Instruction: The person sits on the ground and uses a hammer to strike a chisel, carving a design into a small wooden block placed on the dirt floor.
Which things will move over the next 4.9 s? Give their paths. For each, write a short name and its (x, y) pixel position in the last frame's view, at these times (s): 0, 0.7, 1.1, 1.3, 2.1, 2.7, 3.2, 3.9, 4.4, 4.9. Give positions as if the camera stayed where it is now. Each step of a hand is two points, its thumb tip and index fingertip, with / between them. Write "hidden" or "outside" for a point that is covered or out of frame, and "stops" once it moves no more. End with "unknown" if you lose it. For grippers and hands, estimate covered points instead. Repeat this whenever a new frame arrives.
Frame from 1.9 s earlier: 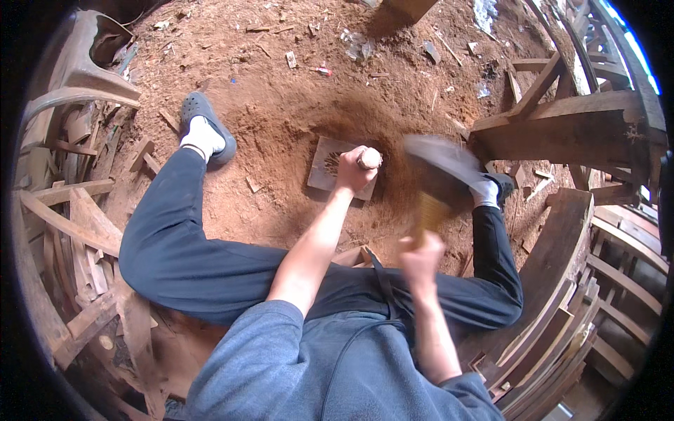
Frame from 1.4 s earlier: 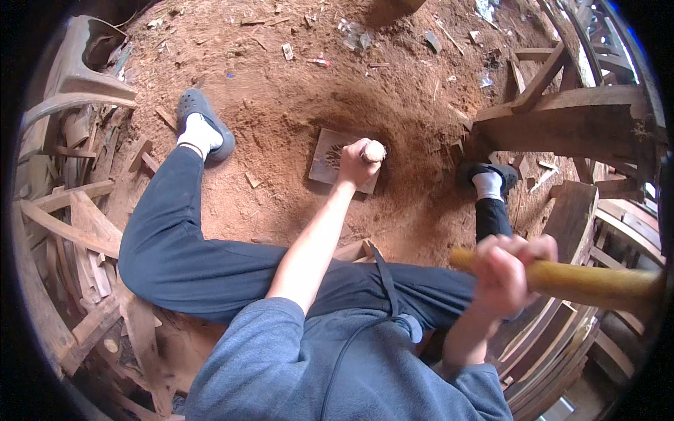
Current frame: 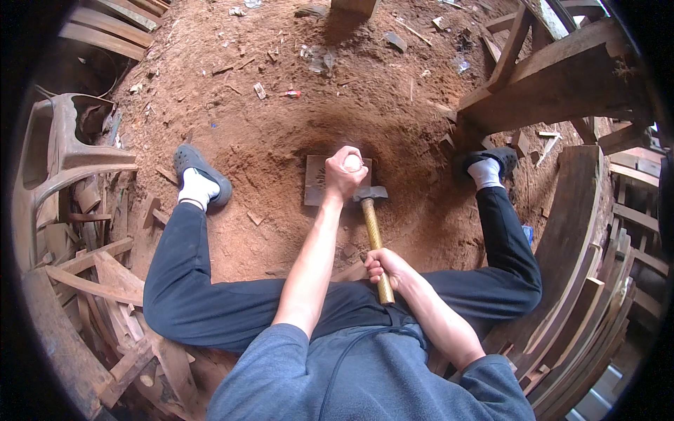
wooden-handled chisel: (352, 164) (360, 170) (358, 168) (358, 169) (355, 172) (357, 176) (354, 177) (354, 170) (361, 179) (306, 160)
carved wooden block: (330, 181) (329, 186) (329, 183) (329, 185) (337, 190) (330, 187) (329, 188) (329, 190) (331, 190) (343, 190)
left hand: (365, 165)/(359, 158) (365, 155)/(361, 182) (361, 150)/(359, 175) (357, 153)/(360, 177) (341, 144)/(367, 164) (346, 148)/(361, 180) (340, 157)/(357, 170) (372, 170)/(361, 165) (378, 186)/(369, 178) (332, 152)/(318, 152)

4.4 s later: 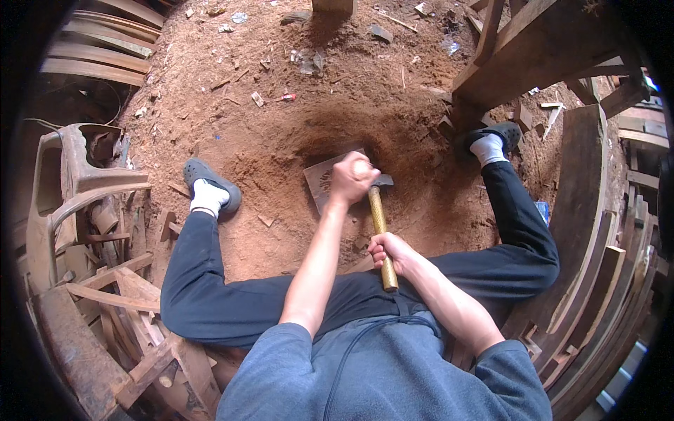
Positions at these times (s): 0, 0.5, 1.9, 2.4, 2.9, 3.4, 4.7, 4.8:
yellow-handled hammer: (379, 218) (379, 218) (379, 218) (379, 218) (379, 218) (379, 218) (368, 179) (367, 179)
wooden-handled chisel: (360, 168) (303, 155) (312, 157) (308, 157) (312, 157) (321, 155) (334, 156) (333, 155)
left hand: (378, 173)/(368, 166) (327, 145)/(313, 147) (332, 144)/(320, 147) (329, 143)/(316, 145) (333, 143)/(319, 145) (346, 148)/(332, 146) (353, 157)/(344, 144) (350, 159)/(343, 144)
right hand: (369, 247)/(377, 243) (369, 246)/(377, 242) (369, 246)/(376, 242) (369, 246)/(376, 242) (368, 246)/(376, 242) (370, 245)/(379, 241) (396, 227)/(395, 213) (394, 226)/(393, 213)

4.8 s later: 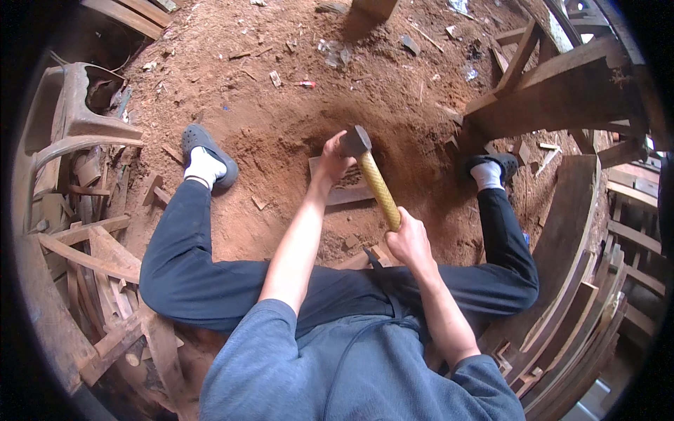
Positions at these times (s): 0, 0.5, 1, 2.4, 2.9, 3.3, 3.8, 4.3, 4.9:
yellow-handled hammer: (376, 180) (379, 177) (559, 159) (618, 241) (555, 166) (383, 185) (404, 201) (374, 220) (373, 220)
wooden-handled chisel: (343, 151) (347, 148) (359, 150) (374, 154) (366, 157) (356, 160) (363, 158) stops
left hand: (359, 157)/(356, 141) (360, 153)/(354, 140) (369, 153)/(365, 146) (380, 155)/(375, 149) (374, 157)/(368, 152) (369, 155)/(367, 148) (380, 164)/(363, 146) (379, 155)/(369, 150) (367, 141)/(381, 164)
right hand: (395, 230)/(395, 218) (383, 226)/(389, 217) (456, 221)/(475, 222) (516, 235)/(541, 238) (485, 226)/(494, 221) (395, 227)/(395, 221) (388, 249)/(398, 244) (367, 255)/(375, 251) (367, 254)/(373, 251)

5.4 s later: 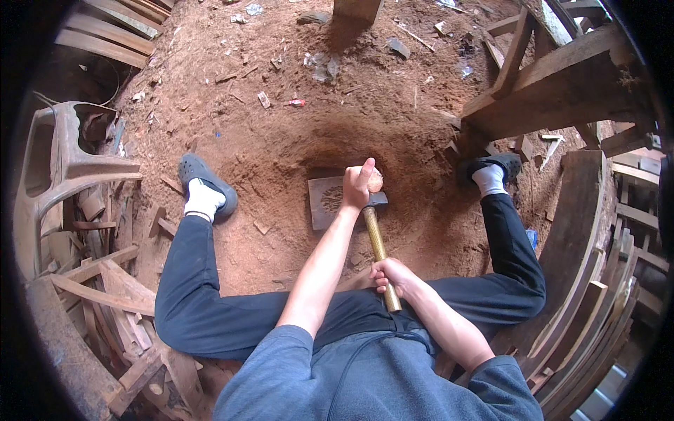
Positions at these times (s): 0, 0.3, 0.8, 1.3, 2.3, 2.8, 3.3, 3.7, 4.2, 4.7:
wooden-handled chisel: (373, 181) (368, 182) (358, 177) (358, 178) (368, 181) (351, 177) (351, 176) (365, 184) (362, 188) (373, 189)
left hand: (369, 160)/(375, 182) (389, 182)/(371, 173) (371, 176)/(364, 171) (372, 175)/(365, 171) (378, 177)/(370, 172) (375, 176)/(364, 171) (377, 179)/(363, 172) (387, 185)/(372, 176) (382, 187)/(369, 179) (389, 186)/(376, 178)

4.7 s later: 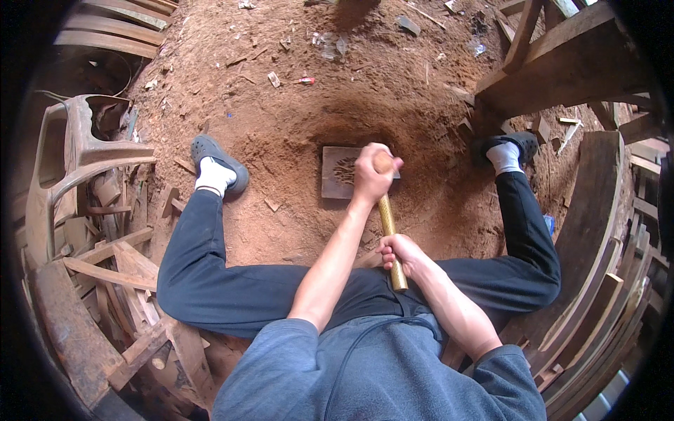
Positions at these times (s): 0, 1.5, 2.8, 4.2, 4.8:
yellow-handled hammer: (388, 219) (386, 213) (369, 182) (369, 180) (421, 166)
wooden-handled chisel: (382, 163) (322, 151) (345, 163) (340, 158) (354, 151)
left hand: (399, 160)/(384, 152) (346, 146)/(333, 142) (369, 155)/(356, 146) (363, 152)/(352, 149) (362, 149)/(356, 146)
right hand: (377, 249)/(386, 245) (378, 244)/(383, 242) (394, 242)/(397, 225) (379, 231)/(389, 226) (407, 206)/(407, 206)

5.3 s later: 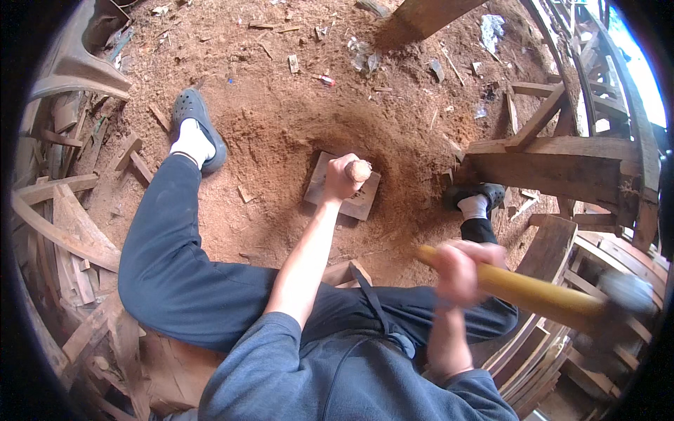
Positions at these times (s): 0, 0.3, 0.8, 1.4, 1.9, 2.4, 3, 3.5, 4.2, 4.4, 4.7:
yellow-handled hammer: (553, 299) (484, 184) (426, 194) (431, 204) (370, 236) (368, 234) stops
wooden-handled chisel: (358, 172) (357, 175) (357, 174) (362, 174) (365, 184) (362, 178) (368, 189) (367, 188) (360, 181) stops
left hand: (365, 172)/(359, 168) (367, 172)/(358, 168) (368, 173)/(360, 170) (366, 174)/(361, 171) (388, 183)/(365, 165) (376, 193)/(372, 178) (378, 191)/(373, 186) (382, 180)/(372, 180) (375, 175)/(366, 172) stops
right hand: (444, 257)/(450, 260) (439, 247)/(443, 249) (421, 240)/(423, 233) (401, 253)/(402, 251) (359, 262)/(366, 261) (354, 265)/(361, 264) (353, 263)/(363, 262) (351, 261)/(363, 260) (347, 264)/(357, 263) stops

